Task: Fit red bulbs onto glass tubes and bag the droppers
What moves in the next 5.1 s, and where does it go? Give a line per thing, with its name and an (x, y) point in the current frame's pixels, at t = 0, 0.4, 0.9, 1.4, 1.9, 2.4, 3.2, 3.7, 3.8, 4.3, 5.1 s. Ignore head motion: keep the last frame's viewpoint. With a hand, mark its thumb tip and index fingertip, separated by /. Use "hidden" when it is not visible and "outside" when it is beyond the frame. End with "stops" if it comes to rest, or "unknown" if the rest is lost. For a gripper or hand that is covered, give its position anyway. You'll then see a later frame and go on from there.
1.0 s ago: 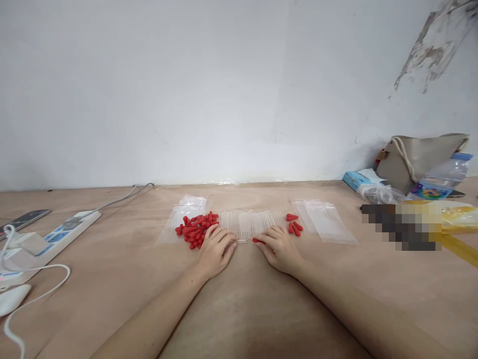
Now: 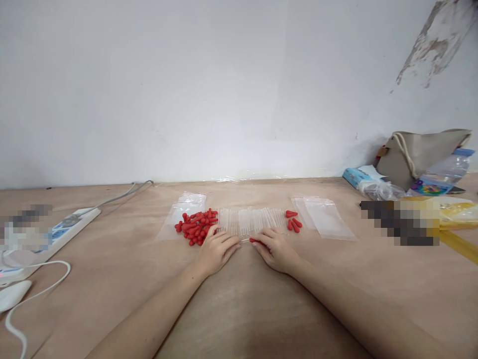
red rubber bulb: (254, 240) (255, 242) (256, 243) (254, 245) (254, 246) (272, 212) (279, 208) stops
red rubber bulb: (291, 213) (291, 213) (291, 213) (291, 213) (291, 213) (291, 213) (291, 213) (289, 214) (289, 214) (296, 199) (262, 234)
clear glass tube: (241, 241) (242, 241) (244, 243) (243, 246) (242, 247) (258, 227) (283, 221) stops
left hand: (238, 245)/(242, 242) (238, 246)/(245, 242) (240, 247)/(247, 245) (240, 248)/(247, 246) (244, 248)/(249, 247) (242, 247)/(245, 234) (240, 246)/(244, 246) (239, 222)/(233, 224) (243, 219)/(235, 222) (240, 219)/(235, 222) (233, 239)/(240, 237)
right hand: (256, 243)/(250, 241) (255, 247)/(251, 243) (256, 245)/(251, 244) (254, 248)/(250, 249) (252, 249)/(247, 247) (268, 214)/(271, 208) (289, 204)/(288, 203) (288, 210)/(289, 214) (289, 209)/(290, 211) (292, 198)/(288, 197) (263, 237)/(256, 234)

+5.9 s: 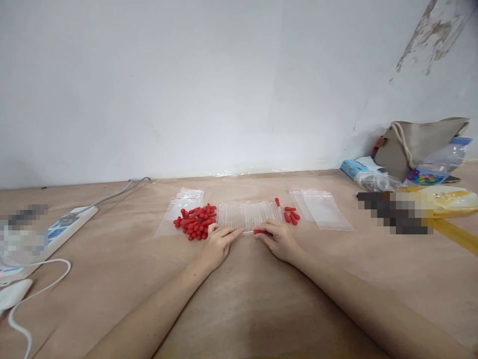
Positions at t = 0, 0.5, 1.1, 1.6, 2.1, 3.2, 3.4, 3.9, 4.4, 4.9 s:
red rubber bulb: (258, 231) (259, 235) (259, 236) (258, 237) (257, 239) (283, 199) stops
red rubber bulb: (290, 208) (290, 208) (290, 208) (290, 208) (290, 208) (290, 208) (290, 208) (289, 209) (291, 195) (255, 224)
clear glass tube: (246, 232) (246, 236) (246, 236) (246, 238) (245, 240) (283, 212) (285, 216) stops
left hand: (231, 235)/(244, 232) (231, 236)/(244, 235) (233, 238)/(244, 236) (240, 240)/(243, 237) (244, 241)/(246, 241) (244, 240)/(246, 237) (242, 239)/(244, 237) (245, 212)/(240, 214) (244, 210)/(238, 213) (238, 236)/(239, 233)
right hand: (258, 233)/(253, 234) (259, 235)/(253, 238) (257, 239)/(254, 239) (256, 237)/(256, 237) (254, 239)/(255, 241) (276, 199)/(279, 198) (285, 198)/(286, 199) (290, 208)/(292, 209) (291, 197)/(285, 191) (256, 228)/(258, 224)

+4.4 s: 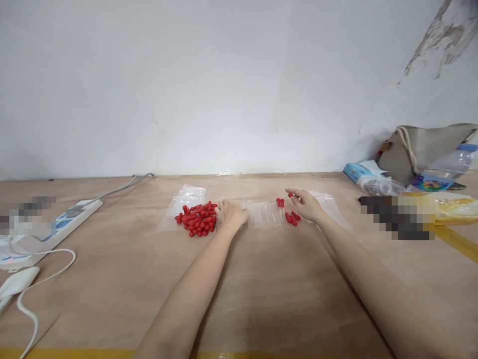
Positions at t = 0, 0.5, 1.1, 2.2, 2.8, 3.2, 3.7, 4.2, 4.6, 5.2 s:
red rubber bulb: (292, 195) (256, 223) (254, 232) (254, 239) (289, 195) (287, 199) (284, 203) stops
red rubber bulb: (297, 216) (297, 216) (297, 216) (297, 216) (297, 216) (297, 216) (297, 216) (297, 215) (290, 202) (257, 223)
clear glass tube: hidden (242, 231) (242, 233) (242, 239) (288, 213) (290, 217) stops
left hand: (244, 209)/(239, 212) (238, 234)/(239, 232) (238, 236)/(242, 234) (239, 239)/(245, 240) (243, 241)/(247, 228) (242, 242)/(247, 229) (236, 225)/(234, 222) (251, 211)/(241, 214) (249, 212)/(241, 211) (226, 229)/(234, 225)
right hand: (292, 198)/(286, 192) (256, 227)/(258, 223) (255, 236)/(249, 233) (251, 241)/(249, 240) (289, 185)/(284, 187) (282, 197)/(285, 201) (294, 211)/(302, 216) (295, 212)/(302, 217) (283, 201)/(287, 208) (257, 227)/(252, 226)

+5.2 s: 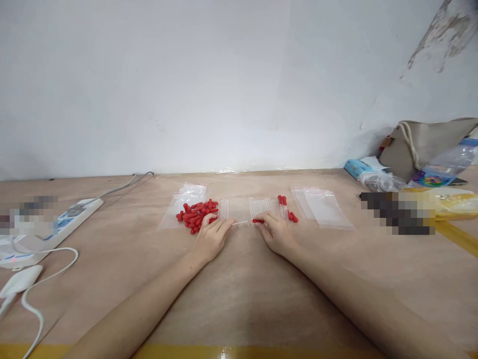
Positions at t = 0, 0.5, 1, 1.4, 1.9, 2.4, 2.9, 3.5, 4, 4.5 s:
red rubber bulb: (258, 220) (258, 228) (257, 231) (256, 234) (268, 212) (293, 196) (292, 202) stops
red rubber bulb: (294, 217) (294, 217) (294, 217) (294, 217) (294, 217) (294, 217) (295, 216) (299, 207) (261, 228) (265, 226)
clear glass tube: (239, 223) (244, 229) (245, 232) (244, 235) (256, 223) (298, 213) stops
left hand: (227, 226)/(235, 222) (231, 232)/(242, 228) (233, 235)/(245, 232) (236, 236)/(246, 234) (244, 240)/(248, 224) (243, 238)/(247, 233) (243, 237)/(246, 235) (239, 223)/(238, 222) (254, 205)/(248, 209) (243, 210)/(242, 213)
right hand: (258, 224)/(253, 223) (257, 230)/(253, 229) (257, 234)/(255, 234) (255, 237)/(252, 238) (262, 214)/(263, 206) (291, 195)/(292, 196) (295, 216)/(304, 217) (294, 205)/(298, 207) (265, 230)/(261, 228) (263, 228)/(265, 227)

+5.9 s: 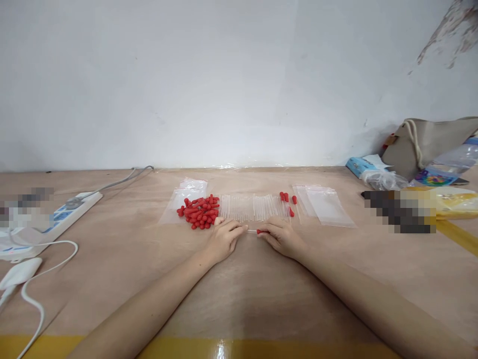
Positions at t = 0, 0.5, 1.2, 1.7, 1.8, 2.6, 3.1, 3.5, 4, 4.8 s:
red rubber bulb: (262, 231) (262, 229) (260, 231) (290, 193) (300, 190) (294, 199) stops
red rubber bulb: (291, 212) (291, 212) (291, 212) (291, 212) (291, 212) (291, 212) (293, 210) (266, 223) (258, 234) (262, 226)
clear glass tube: (250, 231) (250, 231) (249, 232) (274, 208) (291, 203) hidden hidden hidden (299, 213) (299, 213)
left hand: (239, 231)/(249, 230) (244, 230)/(244, 230) (245, 232)/(244, 234) (247, 235)/(248, 221) (247, 234)/(248, 222) (248, 234)/(248, 232) (246, 233)/(246, 233) (243, 208)/(241, 209) (256, 203)/(250, 203) (240, 229)/(242, 230)
right hand: (262, 233)/(257, 233) (259, 231)/(260, 230) (256, 232)/(258, 232) (288, 190)/(286, 187) (297, 183)/(295, 180) (294, 210)/(296, 211) (298, 212)/(297, 215) (276, 228)/(272, 227) (259, 238)/(257, 235) (266, 228)/(257, 225)

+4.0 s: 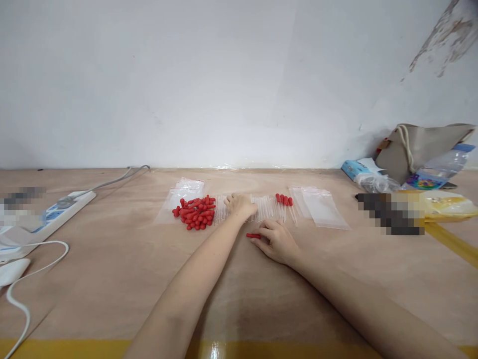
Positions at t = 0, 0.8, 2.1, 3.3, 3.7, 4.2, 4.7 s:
red rubber bulb: (253, 235) (257, 227) (257, 235) (293, 196) stops
clear glass tube: hidden (244, 229) (245, 234) (296, 213) hidden hidden hidden
left hand: (252, 205)/(246, 204) (235, 230)/(237, 231) (236, 235)/(241, 239) (241, 239)/(245, 232) (242, 239)/(245, 235) (243, 239)/(244, 237) (243, 239)/(244, 239)
right hand: (255, 240)/(252, 236) (261, 229)/(252, 226) (255, 238)/(253, 236) (287, 196)/(288, 192) (287, 204)/(289, 198) (287, 209)/(287, 210) (290, 211)/(288, 211)

